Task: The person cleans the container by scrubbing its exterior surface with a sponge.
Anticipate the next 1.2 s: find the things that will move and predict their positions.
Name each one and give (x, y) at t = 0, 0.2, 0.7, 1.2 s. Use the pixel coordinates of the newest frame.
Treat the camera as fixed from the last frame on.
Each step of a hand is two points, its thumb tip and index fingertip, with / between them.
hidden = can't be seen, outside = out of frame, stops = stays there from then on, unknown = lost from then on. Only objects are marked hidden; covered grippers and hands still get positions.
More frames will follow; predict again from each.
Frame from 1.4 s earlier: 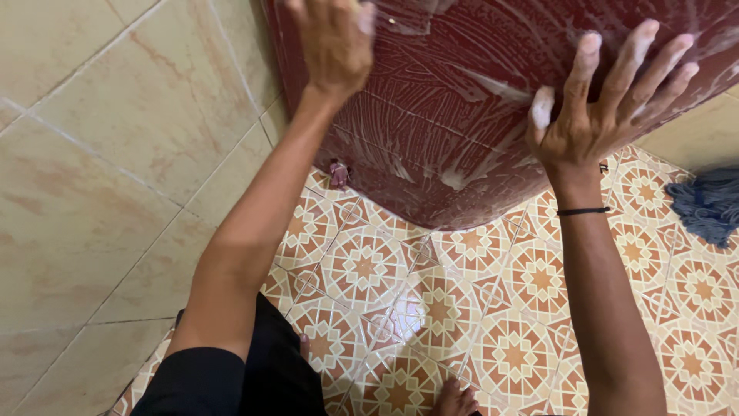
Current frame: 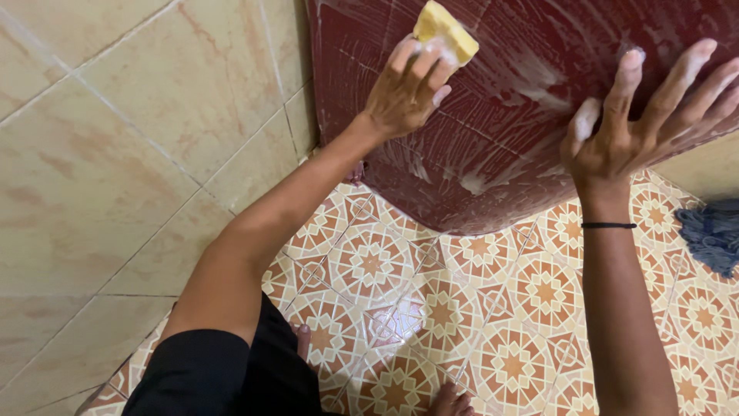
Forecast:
yellow sponge: (445, 35) (415, 25) (344, 16) (383, 47)
left hand: (451, 88)/(449, 61) (428, 74)/(421, 47) (386, 55)/(356, 20) (392, 90)/(390, 63)

